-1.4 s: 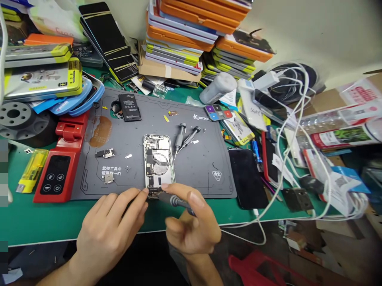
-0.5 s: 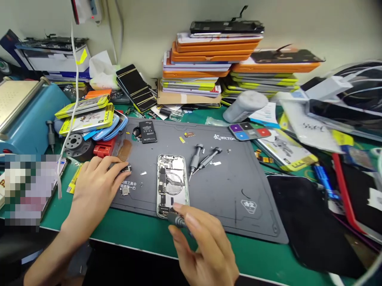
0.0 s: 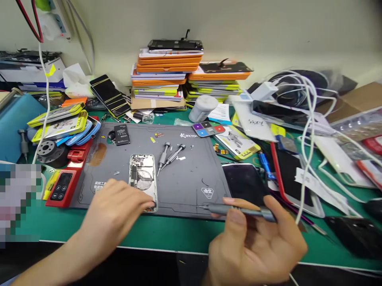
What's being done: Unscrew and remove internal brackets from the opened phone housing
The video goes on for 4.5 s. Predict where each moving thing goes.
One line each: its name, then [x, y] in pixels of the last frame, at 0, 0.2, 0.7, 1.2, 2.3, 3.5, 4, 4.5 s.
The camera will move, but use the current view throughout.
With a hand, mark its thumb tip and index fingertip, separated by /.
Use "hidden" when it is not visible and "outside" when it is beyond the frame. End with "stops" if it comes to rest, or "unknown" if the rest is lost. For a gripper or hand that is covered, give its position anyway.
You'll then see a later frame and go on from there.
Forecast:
gray precision screwdriver: [233, 211] [245, 211] [250, 211] [243, 211] [233, 211] [221, 208] [217, 207] [202, 196]
black phone speaker module: [149, 209] [159, 206] [181, 200] [181, 200] [180, 225] [152, 205] stops
left hand: [148, 202]/[151, 201] [184, 201]/[180, 203] [177, 186]/[182, 185] [175, 183]/[176, 183] [176, 224]/[179, 217] [139, 217]/[152, 210] [143, 223]/[152, 212] [142, 221]/[149, 211]
right hand: [227, 206]/[269, 201] [248, 207]/[280, 198] [249, 211]/[274, 195] [246, 210]/[261, 193] [241, 208]/[256, 193] [225, 204]/[240, 189] [211, 205]/[239, 195] [200, 194]/[224, 184]

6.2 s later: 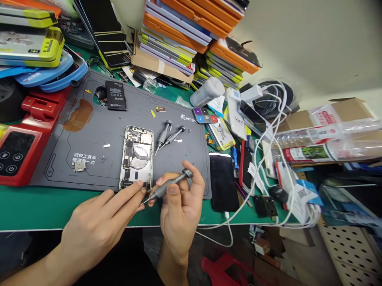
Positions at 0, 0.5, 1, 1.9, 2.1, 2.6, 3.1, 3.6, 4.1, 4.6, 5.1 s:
gray precision screwdriver: [168, 187] [189, 188] [176, 186] [172, 186] [170, 185] [195, 174] [189, 170] [165, 185] stops
left hand: [133, 204]/[145, 190] [139, 207]/[144, 191] [133, 205]/[142, 194] [130, 202]/[143, 191] [132, 207]/[143, 193] [125, 206]/[143, 194] [131, 205]/[144, 194] [138, 209]/[143, 194] [132, 207]/[144, 195] stops
right hand: [173, 180]/[182, 164] [194, 186]/[215, 173] [166, 185]/[202, 182] [180, 187]/[191, 177] [183, 189]/[190, 178] [185, 171]/[219, 171] [184, 168]/[214, 162] [170, 180]/[181, 162] stops

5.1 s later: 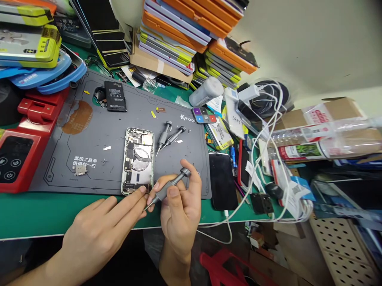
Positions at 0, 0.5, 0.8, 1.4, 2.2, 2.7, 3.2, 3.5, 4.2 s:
gray precision screwdriver: [168, 188] [168, 188] [167, 188] [186, 191] [151, 188] [152, 186] [153, 184] [215, 174] [180, 197]
left hand: [134, 210]/[146, 199] [132, 210]/[146, 199] [132, 210]/[146, 198] [140, 213]/[147, 198] [134, 213]/[145, 201] [138, 214]/[144, 201] [138, 219]/[144, 205] [139, 211]/[146, 201] [141, 224]/[143, 201]
right hand: [173, 184]/[183, 163] [172, 185]/[181, 162] [172, 184]/[181, 162] [189, 190]/[215, 172] [156, 202]/[171, 185] [161, 191]/[168, 177] [150, 191]/[170, 177] [201, 169]/[236, 173] [187, 193]/[206, 175]

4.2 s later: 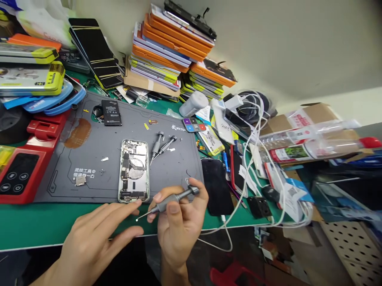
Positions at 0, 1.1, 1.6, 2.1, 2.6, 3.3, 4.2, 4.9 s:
gray precision screwdriver: [170, 202] [160, 201] [158, 199] [157, 200] [158, 201] [159, 202] [151, 202] [156, 205]
left hand: [137, 229]/[139, 208] [123, 228]/[137, 224] [125, 230]/[138, 223] [124, 233]/[137, 227] [122, 230]/[137, 222] [116, 224]/[102, 251] [121, 223]/[110, 247] [125, 235]/[135, 227]
right hand: [176, 197]/[191, 181] [161, 198]/[171, 177] [162, 197]/[170, 175] [160, 199]/[168, 176] [168, 194]/[173, 173] [152, 200]/[175, 195] [161, 210]/[164, 196] [160, 205]/[176, 180]

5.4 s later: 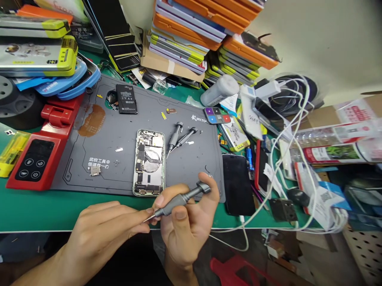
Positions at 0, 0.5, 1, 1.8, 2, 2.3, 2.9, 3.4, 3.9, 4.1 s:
gray precision screwdriver: [178, 203] [176, 200] [181, 199] [193, 200] [189, 199] [186, 201] [198, 198] [199, 200] [194, 204] [194, 197]
left hand: [141, 228]/[151, 219] [141, 226]/[149, 222] [146, 239]/[155, 220] [146, 226]/[151, 230] [146, 225]/[151, 231] [146, 230]/[149, 235] [148, 227]/[151, 232] [149, 227]/[152, 231] stops
right hand: [181, 204]/[201, 176] [179, 202]/[196, 171] [190, 199]/[204, 166] [181, 196]/[222, 197] [181, 202]/[218, 197] [195, 210]/[213, 198] [189, 196]/[226, 190] [193, 198]/[228, 194] [201, 208]/[221, 198] [196, 208]/[222, 200]

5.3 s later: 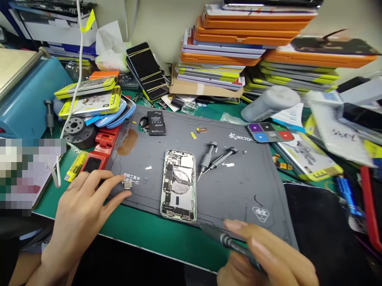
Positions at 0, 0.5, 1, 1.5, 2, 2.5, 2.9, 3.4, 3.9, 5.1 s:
gray precision screwdriver: [227, 241] [233, 234] [237, 231] [240, 229] [241, 227] [241, 226] [238, 224] [239, 222] [241, 222] [240, 225]
small square silver metal plate: [128, 184] [133, 192] [144, 198] [146, 194] [169, 195] [165, 197] [167, 196] [171, 195] [171, 195] [169, 197]
left hand: [124, 191]/[123, 178] [125, 200]/[133, 190] [130, 207]/[144, 197] [142, 200]/[146, 192] [168, 198]/[170, 190] [156, 209]/[168, 198] [162, 209]/[176, 199] [166, 204]/[172, 191] [162, 199]/[169, 193] [153, 206]/[170, 196]
right hand: [229, 237]/[233, 241] [231, 226]/[246, 225] [230, 222]/[274, 222] [227, 221]/[280, 221] unknown

